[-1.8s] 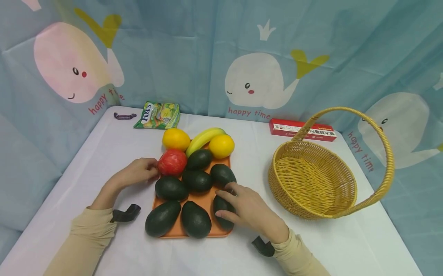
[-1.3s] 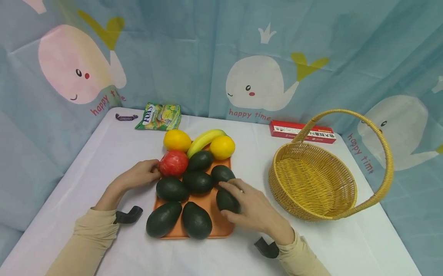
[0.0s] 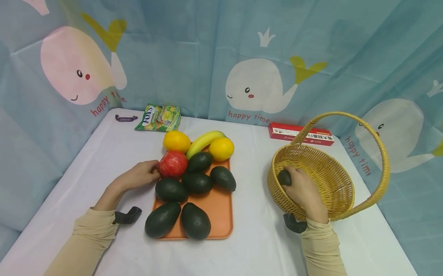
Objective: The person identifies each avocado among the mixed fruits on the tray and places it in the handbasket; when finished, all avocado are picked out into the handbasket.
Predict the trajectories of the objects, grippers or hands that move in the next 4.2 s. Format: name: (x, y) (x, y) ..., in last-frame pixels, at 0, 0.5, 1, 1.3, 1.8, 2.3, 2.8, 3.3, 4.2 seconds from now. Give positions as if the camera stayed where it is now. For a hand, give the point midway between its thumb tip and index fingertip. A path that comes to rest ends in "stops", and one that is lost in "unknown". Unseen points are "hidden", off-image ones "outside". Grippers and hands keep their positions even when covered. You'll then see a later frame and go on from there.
dark green avocado: (224, 179) (224, 179) (224, 179) (223, 178) (223, 186) (224, 197) (278, 165) (285, 169) (287, 178)
right hand: (281, 178) (279, 176) (236, 174) (216, 188) (216, 196) (214, 199) (269, 164) (281, 168) (282, 179)

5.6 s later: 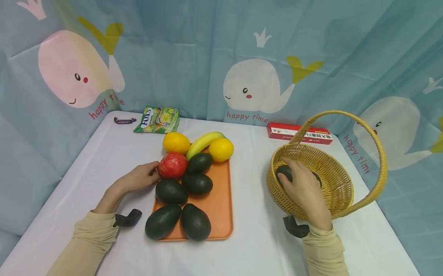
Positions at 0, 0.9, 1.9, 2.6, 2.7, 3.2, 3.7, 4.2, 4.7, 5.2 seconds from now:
dark green avocado: (285, 176) (288, 185) stops
dark green avocado: (196, 222) (196, 222) (205, 211) (253, 174) (263, 170) (287, 164) (286, 165) (286, 168) stops
right hand: (278, 168) (194, 202) (196, 211) (248, 174) (258, 169) (284, 161) (283, 163) (283, 166) (281, 170) (280, 172)

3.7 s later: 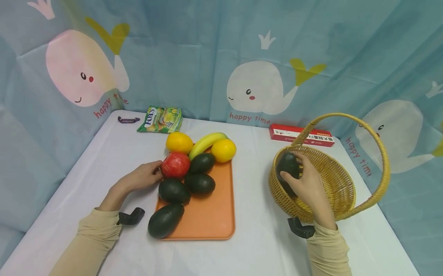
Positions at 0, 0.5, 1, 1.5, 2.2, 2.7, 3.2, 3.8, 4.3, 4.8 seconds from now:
dark green avocado: (289, 166) (289, 170) (287, 170) (287, 172) (285, 176) (285, 176) (284, 175) (289, 182) stops
right hand: (286, 164) (286, 167) (284, 171) (282, 173) (280, 178) (280, 177) (275, 166) (216, 183) (193, 201) (197, 199)

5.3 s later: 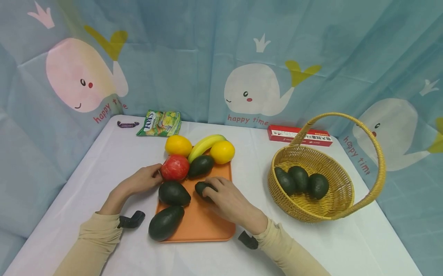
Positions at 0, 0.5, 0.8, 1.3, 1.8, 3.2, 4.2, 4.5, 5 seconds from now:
dark green avocado: (207, 191) (212, 197) (215, 199) (251, 175) (274, 164) (289, 167) (288, 169) (288, 170) (284, 176)
right hand: (200, 204) (204, 203) (206, 201) (242, 176) (270, 164) (285, 165) (284, 165) (284, 169) (281, 177)

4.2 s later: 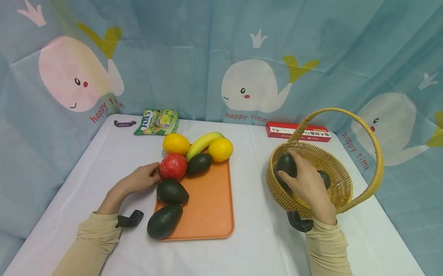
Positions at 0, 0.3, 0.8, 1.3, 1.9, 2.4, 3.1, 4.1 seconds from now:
dark green avocado: (287, 166) (286, 167) (283, 173) (282, 174) (284, 172) (285, 182) stops
right hand: (282, 163) (282, 166) (279, 174) (278, 175) (277, 166) (247, 165) (175, 202) (160, 233)

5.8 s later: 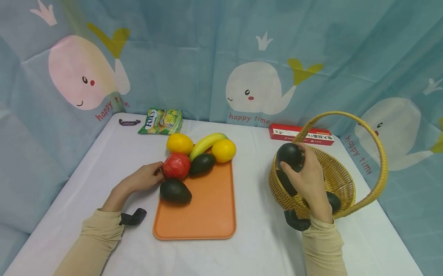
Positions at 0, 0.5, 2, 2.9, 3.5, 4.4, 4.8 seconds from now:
dark green avocado: (290, 157) (287, 161) (285, 174) (286, 173) (286, 180) stops
right hand: (286, 155) (285, 158) (280, 174) (280, 166) (239, 163) (192, 173) (196, 171)

